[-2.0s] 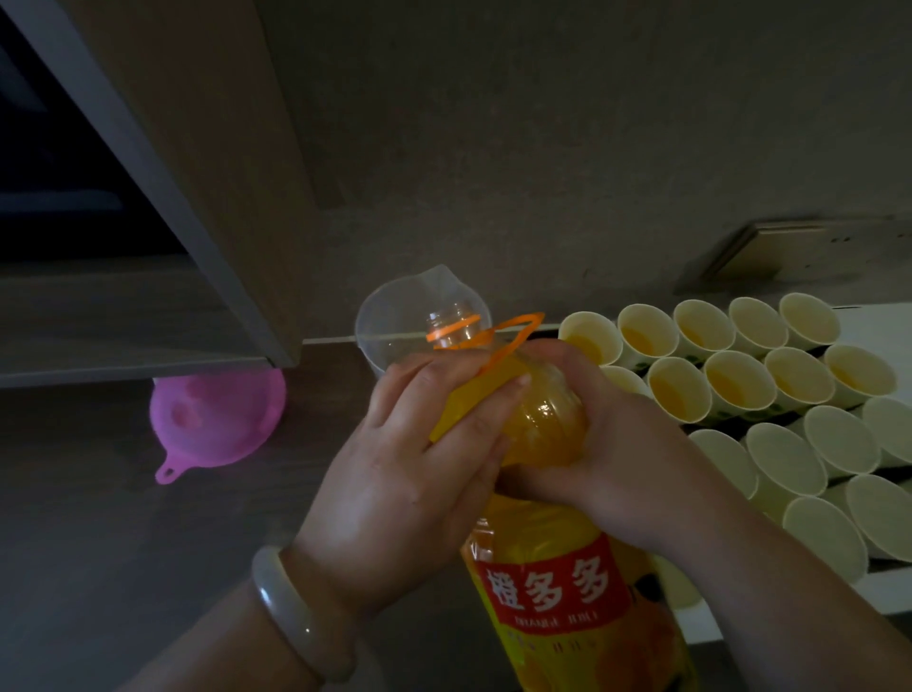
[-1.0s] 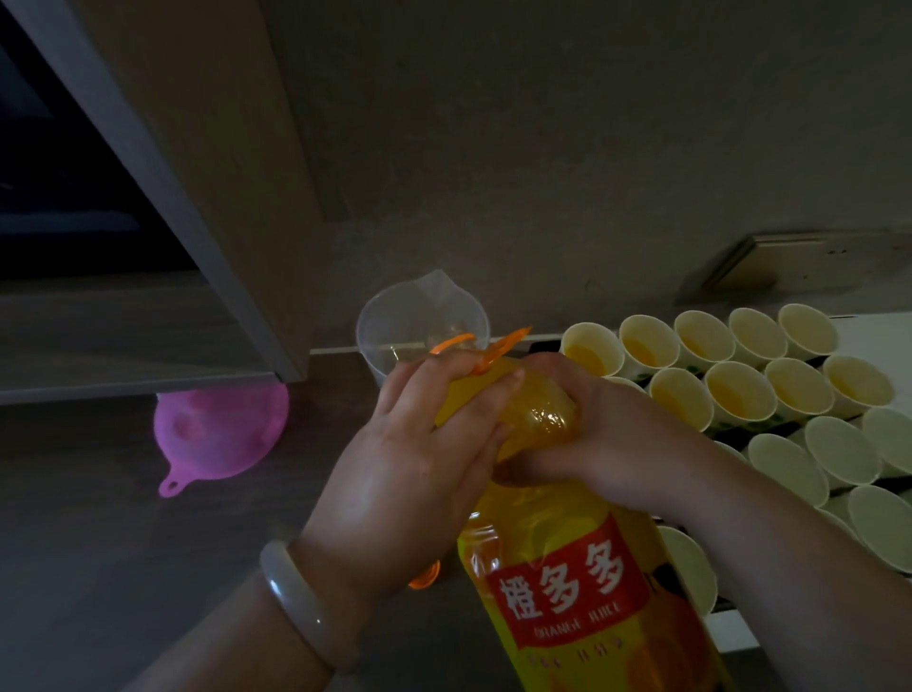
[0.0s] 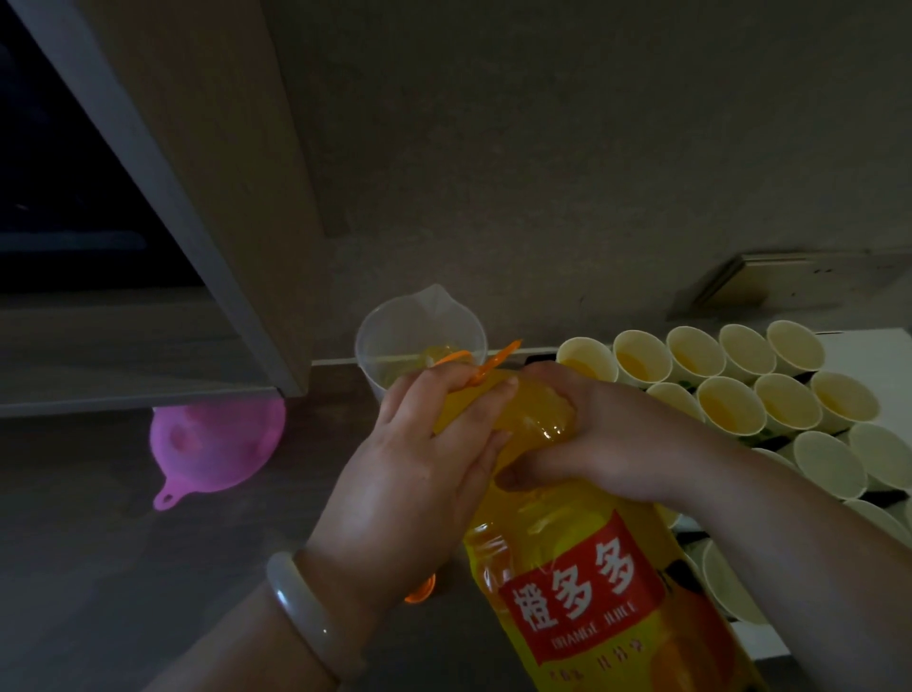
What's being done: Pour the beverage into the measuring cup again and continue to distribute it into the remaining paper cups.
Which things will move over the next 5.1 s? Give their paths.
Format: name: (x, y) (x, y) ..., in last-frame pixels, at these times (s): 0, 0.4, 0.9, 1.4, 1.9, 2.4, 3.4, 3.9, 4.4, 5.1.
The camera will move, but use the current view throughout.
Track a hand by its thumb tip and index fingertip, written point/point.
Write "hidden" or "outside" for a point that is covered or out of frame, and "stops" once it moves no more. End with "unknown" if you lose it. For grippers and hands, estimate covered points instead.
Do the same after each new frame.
large orange juice bottle: (567, 542) (566, 541) (571, 533) (575, 532) (577, 530) (580, 524) (587, 512) (585, 517) (567, 514) (547, 479)
left hand: (498, 432)/(504, 374) (498, 430)/(505, 370) (502, 425)/(509, 364) (504, 420)/(510, 361) (502, 419)/(508, 360) (502, 415)/(508, 358) (506, 401)/(511, 347) (507, 407)/(516, 348) (521, 419)/(548, 355) (555, 449)/(588, 389)
right hand: (493, 476)/(489, 373) (496, 476)/(491, 377) (498, 469)/(494, 376) (503, 463)/(498, 377) (500, 461)/(494, 369) (503, 460)/(493, 370) (508, 449)/(496, 368) (508, 449)/(493, 358) (520, 460)/(523, 345) (533, 497)/(570, 354)

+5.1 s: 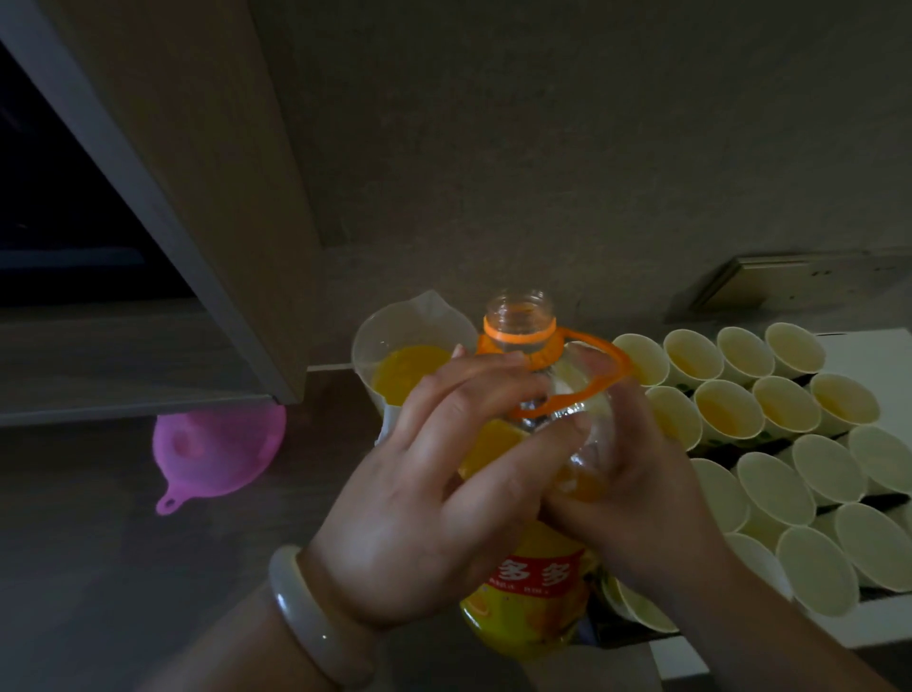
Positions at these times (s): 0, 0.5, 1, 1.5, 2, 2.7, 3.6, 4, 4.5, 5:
large orange juice bottle: (530, 485) (535, 453) (527, 454) (528, 450) (523, 415) (502, 350) stops
clear plastic measuring cup: (413, 357) (413, 357) (413, 357) (413, 357) (394, 391) (375, 383) (379, 414) (393, 429) (426, 464) (529, 504)
left hand: (538, 455)/(567, 397) (466, 453)/(478, 401) (412, 462)/(410, 427) (412, 457)/(412, 418) (401, 487)/(405, 450) (387, 486)/(393, 456) (399, 514)/(426, 471) (404, 526)/(429, 483) (439, 528)/(463, 504) (485, 480)/(504, 457)
right hand: (517, 503)/(556, 361) (518, 516)/(601, 363) (506, 543)/(562, 383) (506, 484)/(570, 365) (502, 421)/(564, 342) (479, 333)/(552, 277) (415, 442)/(403, 486) (425, 452)/(405, 502) (488, 475)/(498, 534) (582, 480)/(602, 556)

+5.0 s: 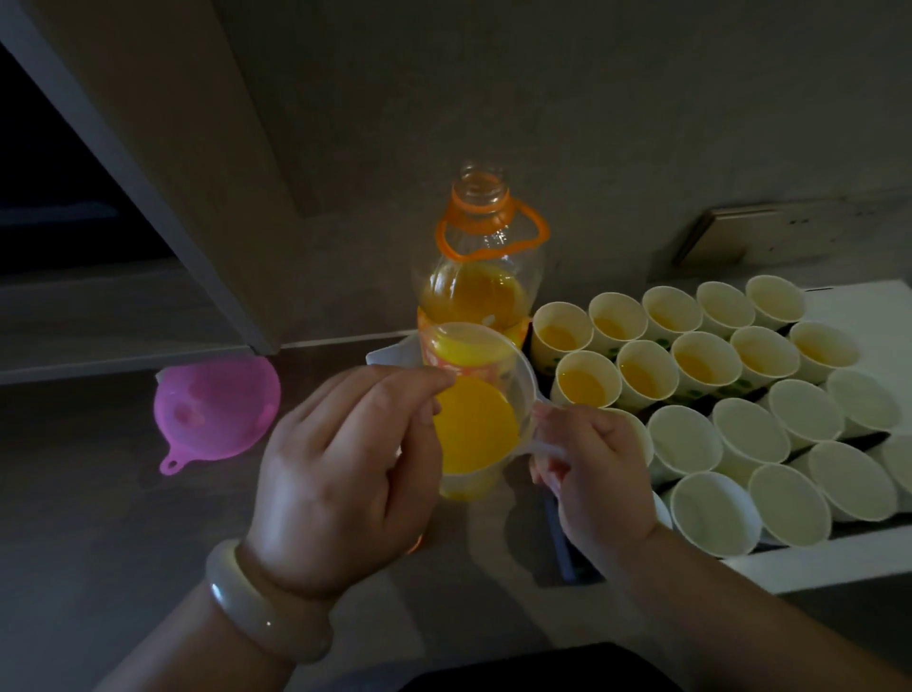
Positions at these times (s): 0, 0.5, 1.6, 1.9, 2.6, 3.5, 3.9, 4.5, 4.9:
clear plastic measuring cup: (463, 408) (582, 388) (844, 276) (885, 237) (876, 244) (836, 247) (841, 241) (830, 257) (839, 255)
white paper cup: (684, 439) (684, 439) (684, 439) (684, 439) (684, 439) (701, 418) (711, 373) (672, 299) (670, 305)
left hand: (423, 390)/(441, 369) (504, 322)/(513, 313) (758, 322)/(746, 310) (756, 329)/(745, 318) (757, 434)/(684, 388) (750, 422)/(695, 387) (765, 398)/(733, 329) (720, 329)/(672, 242) (713, 336)/(688, 263)
right hand: (534, 407)/(555, 475) (681, 372)/(717, 431) outside outside outside outside outside outside outside

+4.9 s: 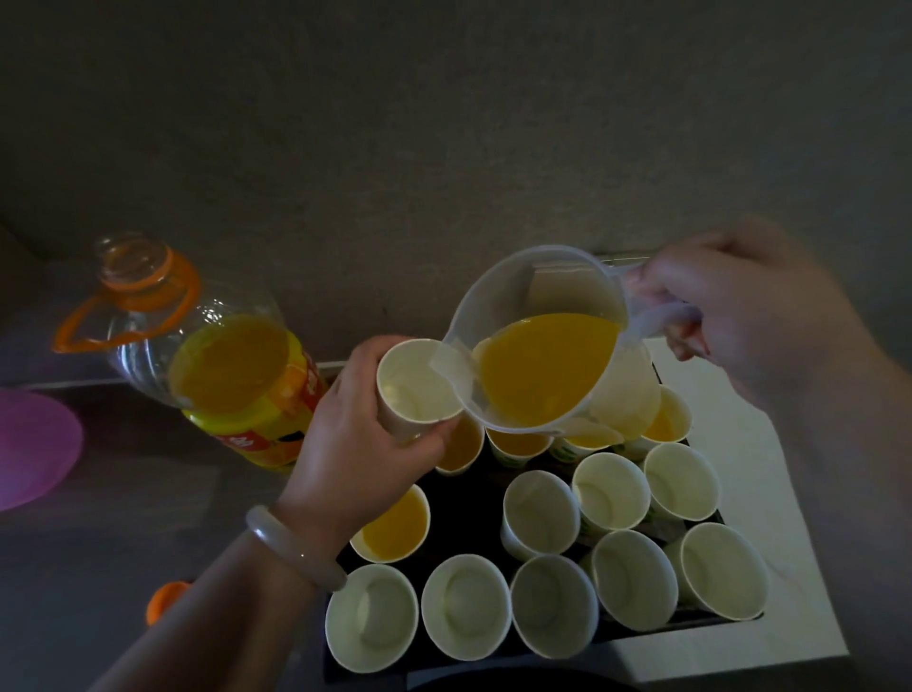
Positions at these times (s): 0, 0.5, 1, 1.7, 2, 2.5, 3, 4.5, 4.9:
clear plastic measuring cup: (553, 351) (555, 355) (545, 364) (542, 357) (541, 354) (538, 367) (538, 371) (588, 330) (597, 330)
white paper cup: (422, 382) (428, 382) (426, 387) (421, 386) (419, 388) (418, 394) (415, 394) (477, 474) (486, 489)
left hand: (456, 424)/(420, 343) (456, 430)/(423, 347) (467, 434)/(421, 352) (465, 437)/(417, 346) (461, 438)/(413, 348) (464, 444)/(415, 353) (466, 449)/(415, 353) (516, 514)/(475, 432) (524, 531)/(487, 440)
right hand: (625, 279)/(669, 324) (587, 273)/(653, 300) (554, 278)/(641, 301) (543, 269)/(628, 293) (539, 265)/(625, 294) (534, 274)/(620, 299) (538, 275)/(631, 293) (724, 279)/(722, 344) (726, 277)/(727, 342)

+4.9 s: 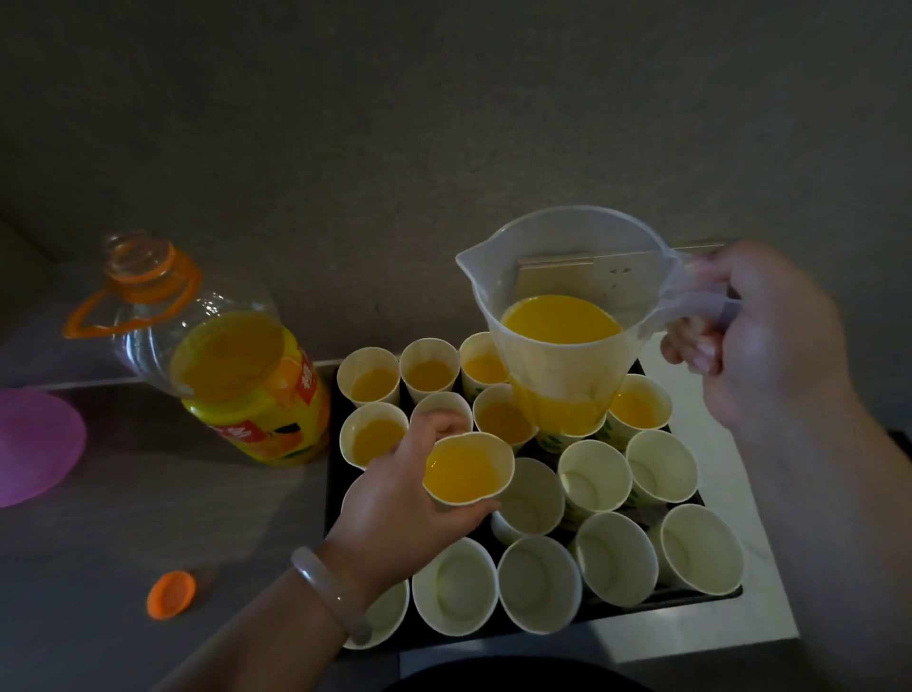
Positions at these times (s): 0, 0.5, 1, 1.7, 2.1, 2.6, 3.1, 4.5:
clear plastic measuring cup: (567, 315) (568, 316) (556, 321) (552, 329) (555, 332) (575, 332) (583, 328) (590, 301)
white paper cup: (467, 468) (470, 464) (464, 485) (466, 490) stops
white paper cup: (529, 498) (529, 498) (529, 498) (529, 498) (529, 498) (529, 498) (529, 499) (497, 443)
left hand: (505, 508)/(469, 423) (507, 504)/(471, 421) (494, 511)/(476, 431) (500, 503)/(488, 425) (510, 517)/(491, 421) (541, 515)/(543, 432) (547, 524)/(543, 432) (530, 489)/(492, 402)
right hand: (684, 263)/(679, 320) (683, 268)/(677, 307) (666, 274)/(664, 324) (659, 285)/(670, 334) (663, 287)/(664, 342) (686, 290)/(678, 331) (690, 285)/(690, 336) (701, 254)/(690, 303)

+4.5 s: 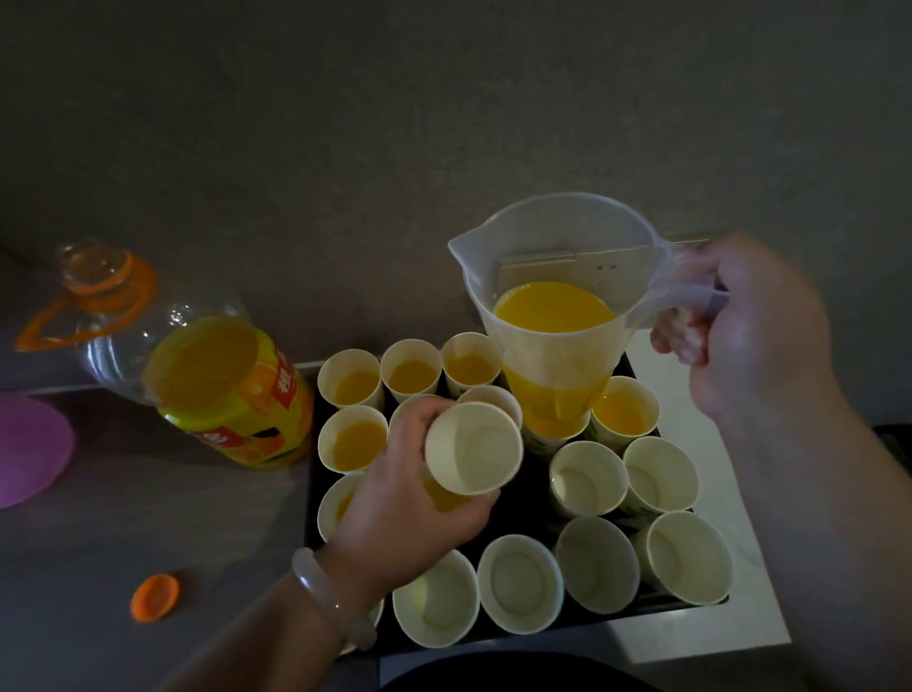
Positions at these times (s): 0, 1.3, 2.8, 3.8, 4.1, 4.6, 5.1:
clear plastic measuring cup: (559, 304) (510, 335) (510, 339) (506, 361) (543, 337) (606, 281) (614, 289)
white paper cup: (473, 448) (412, 373) (412, 377) (408, 387) (430, 387) (484, 400) (532, 453)
left hand: (500, 497)/(463, 408) (448, 416)/(405, 328) (447, 419)/(397, 324) (445, 431)/(403, 351) (472, 421)/(426, 344) (529, 438)/(472, 349) (561, 491)/(543, 383)
right hand: (673, 253)/(657, 307) (534, 246)/(595, 281) (510, 246)/(591, 261) (507, 272)/(584, 287) (605, 253)/(651, 305) (736, 237)/(727, 288) (736, 253)/(730, 305)

